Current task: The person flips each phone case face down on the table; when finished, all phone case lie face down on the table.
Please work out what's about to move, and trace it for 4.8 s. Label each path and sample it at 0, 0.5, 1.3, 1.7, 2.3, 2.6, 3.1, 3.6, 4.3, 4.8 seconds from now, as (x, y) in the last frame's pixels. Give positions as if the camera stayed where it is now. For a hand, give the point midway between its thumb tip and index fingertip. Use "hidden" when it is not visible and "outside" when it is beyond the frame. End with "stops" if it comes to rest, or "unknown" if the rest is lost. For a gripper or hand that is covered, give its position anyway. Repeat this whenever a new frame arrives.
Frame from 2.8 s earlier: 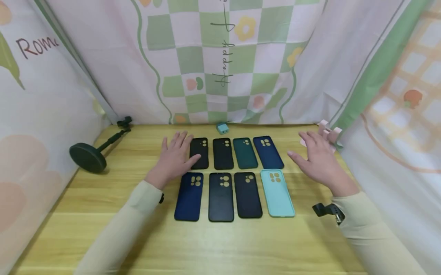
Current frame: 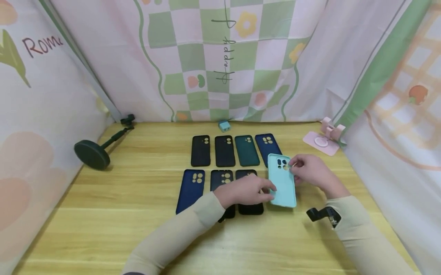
light turquoise phone case: (282, 180) (279, 177) (274, 183) (273, 188) (282, 181) (283, 178) (284, 184) (288, 190) (284, 193) (284, 193)
left hand: (284, 195) (284, 194) (286, 193) (290, 199) (283, 189) (286, 188) (286, 189) (293, 196) (278, 190) (246, 176)
right hand: (299, 168) (297, 166) (278, 160) (279, 162) (292, 156) (297, 153) (300, 165) (300, 174) (287, 169) (267, 170)

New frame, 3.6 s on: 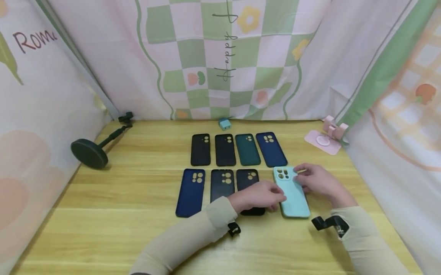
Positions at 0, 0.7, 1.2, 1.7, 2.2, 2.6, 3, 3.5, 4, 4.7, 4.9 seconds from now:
black phone case with small camera holes: (250, 192) (250, 192) (250, 192) (250, 192) (252, 193) (253, 186) (253, 184) (251, 184) (252, 189) (257, 188) (256, 184)
left hand: (295, 197) (280, 191) (248, 177) (233, 179) (240, 185) (250, 190) (257, 196) (257, 194) (261, 197) (254, 185) (254, 184)
right hand: (302, 174) (289, 170) (269, 170) (264, 173) (264, 176) (269, 171) (270, 170) (262, 164) (250, 166) (262, 163) (264, 159)

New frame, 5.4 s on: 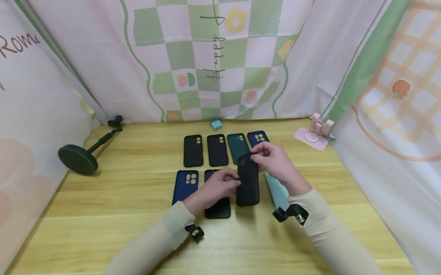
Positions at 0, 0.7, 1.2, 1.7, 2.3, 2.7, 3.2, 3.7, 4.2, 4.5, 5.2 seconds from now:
black phone case with small camera holes: (247, 180) (251, 185) (251, 188) stops
black phone case with large camera holes: (217, 194) (217, 194) (217, 194) (217, 194) (217, 194) (217, 194) (216, 193) (219, 191) (220, 185) (218, 182) (218, 188)
left hand: (249, 181) (251, 184) (252, 183) (239, 180) (220, 188) (220, 194) (221, 194) (217, 188) stops
right hand: (261, 155) (264, 169) (264, 170) (257, 171) (237, 174) (233, 178) (233, 181) (236, 178) (238, 171) (237, 170) (224, 161)

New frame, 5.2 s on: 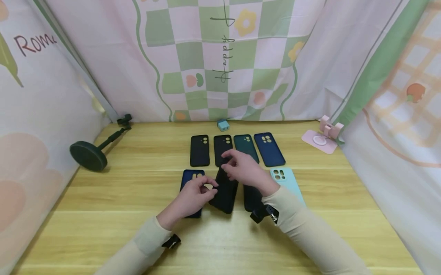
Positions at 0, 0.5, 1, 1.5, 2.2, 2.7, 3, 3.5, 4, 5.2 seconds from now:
left hand: (226, 189) (232, 192) (226, 183) (224, 180) (229, 183) (222, 184) (207, 184) (190, 189) (188, 191) (185, 190)
right hand: (231, 161) (230, 163) (234, 162) (241, 166) (243, 173) (239, 175) (227, 174) (208, 174) (208, 178) (201, 164)

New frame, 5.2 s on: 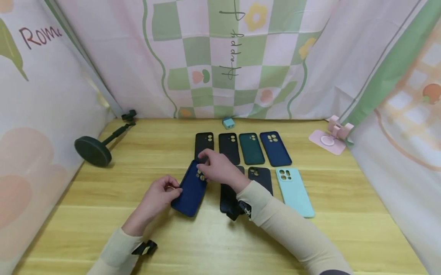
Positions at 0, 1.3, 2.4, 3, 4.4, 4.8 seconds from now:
navy blue phone case: (191, 188) (190, 187) (200, 193) stops
left hand: (189, 189) (196, 183) (196, 184) (201, 158) (202, 153) (200, 152)
right hand: (207, 162) (207, 164) (219, 173) (220, 144) (220, 138) (217, 136)

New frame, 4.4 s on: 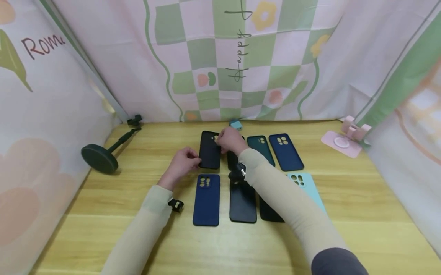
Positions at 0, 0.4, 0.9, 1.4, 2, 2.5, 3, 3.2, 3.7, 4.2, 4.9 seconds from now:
black phone case with two lens holes: (236, 155) (236, 155) (236, 155) (236, 155) (236, 155) (236, 155) (236, 155) (236, 155) (239, 154) (238, 149) (236, 145)
left hand: (209, 159) (207, 157) (214, 159) (211, 154) (211, 151) (213, 152) (229, 154) (236, 156) (242, 157) (237, 153) (238, 151)
right hand: (227, 142) (224, 140) (216, 134) (222, 132) (226, 143) (226, 147) (247, 144) (254, 146) (257, 149) (256, 146) (253, 142)

